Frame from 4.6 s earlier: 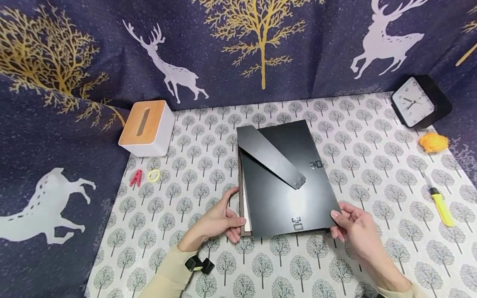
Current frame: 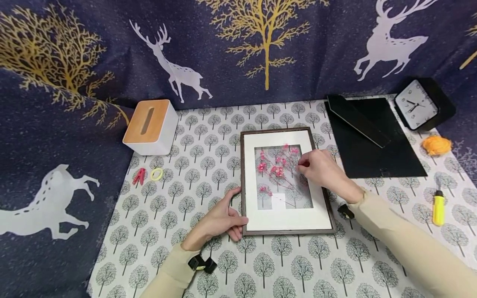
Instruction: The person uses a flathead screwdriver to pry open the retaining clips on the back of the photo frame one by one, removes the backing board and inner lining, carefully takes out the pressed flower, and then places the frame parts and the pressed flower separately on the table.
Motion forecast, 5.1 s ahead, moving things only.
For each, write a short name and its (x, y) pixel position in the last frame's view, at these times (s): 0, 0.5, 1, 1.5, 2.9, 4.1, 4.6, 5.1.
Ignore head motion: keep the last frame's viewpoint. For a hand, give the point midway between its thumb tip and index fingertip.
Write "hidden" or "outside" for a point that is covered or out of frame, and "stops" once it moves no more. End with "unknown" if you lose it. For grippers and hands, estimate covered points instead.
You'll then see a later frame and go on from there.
large branching pink flower sprig: (294, 164) (293, 164) (292, 164) (297, 159) (391, 196) hidden (398, 197) (398, 197)
right hand: (297, 169) (297, 171) (295, 169) (302, 165) (396, 206) (379, 193) (314, 185) (289, 184)

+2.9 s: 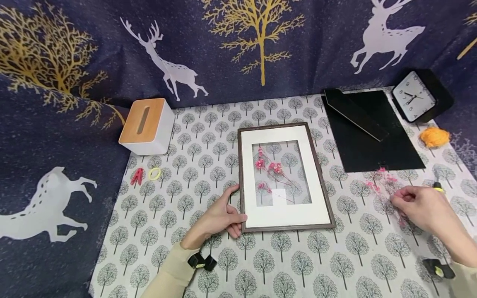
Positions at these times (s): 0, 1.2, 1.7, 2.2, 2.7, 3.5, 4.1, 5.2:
short pink flower sprig with dense blossoms: (277, 169) (277, 169) (277, 169) (277, 169) (277, 168) (285, 165) (326, 168) (362, 182)
right hand: (395, 200) (377, 187) (311, 181) (286, 180) (286, 180) (297, 177) (336, 185) (362, 185)

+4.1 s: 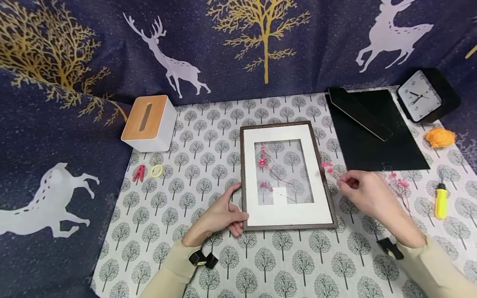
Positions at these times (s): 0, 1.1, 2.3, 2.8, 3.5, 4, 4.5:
short pink flower sprig with dense blossoms: (329, 168) (366, 182) stops
long-stemmed pink flower sprig: (263, 162) (263, 162) (262, 162) (267, 160) (335, 176) (354, 182) (351, 184)
right hand: (339, 185) (365, 186) (276, 178) (283, 179) (345, 198) (363, 206) (361, 205)

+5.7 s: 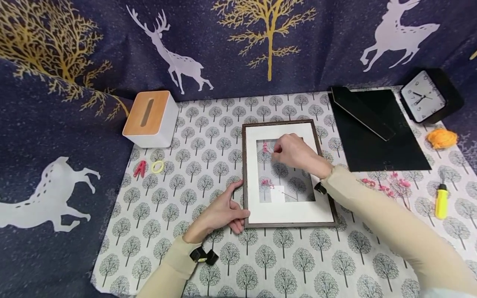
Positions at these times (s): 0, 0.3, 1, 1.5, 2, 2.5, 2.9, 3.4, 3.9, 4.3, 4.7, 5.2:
tiny pink flower sprig: (266, 149) (265, 148) (268, 148) (297, 156) (354, 183) (380, 205) (379, 204) (376, 204) stops
right hand: (274, 159) (270, 158) (273, 158) (301, 162) (352, 191) (386, 214) (384, 213) (329, 191) (282, 192) (281, 194) (279, 194) (286, 191)

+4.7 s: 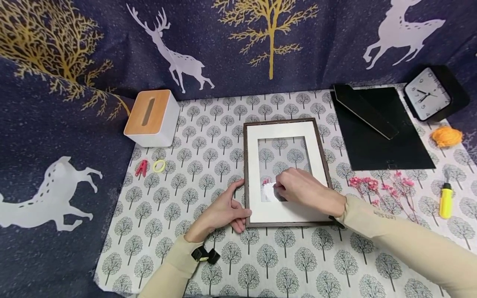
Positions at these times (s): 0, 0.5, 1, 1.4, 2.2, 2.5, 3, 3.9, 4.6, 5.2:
thin pink flower sprig with small buds: (268, 182) (276, 179) (322, 184) (354, 198) (355, 201) hidden hidden hidden hidden hidden
left hand: (247, 197) (247, 197) (247, 197) (247, 197) (247, 197) (247, 197) (247, 197) (263, 209) (270, 206) (272, 205)
right hand: (281, 193) (288, 190) (331, 198) (362, 211) (362, 213) (334, 216) (326, 207) (332, 201) stops

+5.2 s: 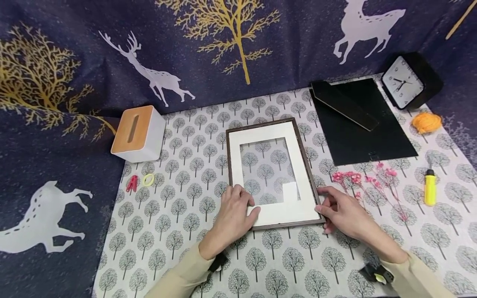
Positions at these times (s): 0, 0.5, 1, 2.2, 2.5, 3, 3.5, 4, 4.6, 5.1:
white mat board: (270, 171) (269, 172) (265, 175) (207, 147) (188, 144) (186, 148) stops
left hand: (255, 209) (252, 202) (243, 206) (173, 196) (158, 190) (156, 185) (157, 183) (159, 186) (161, 191) (158, 193)

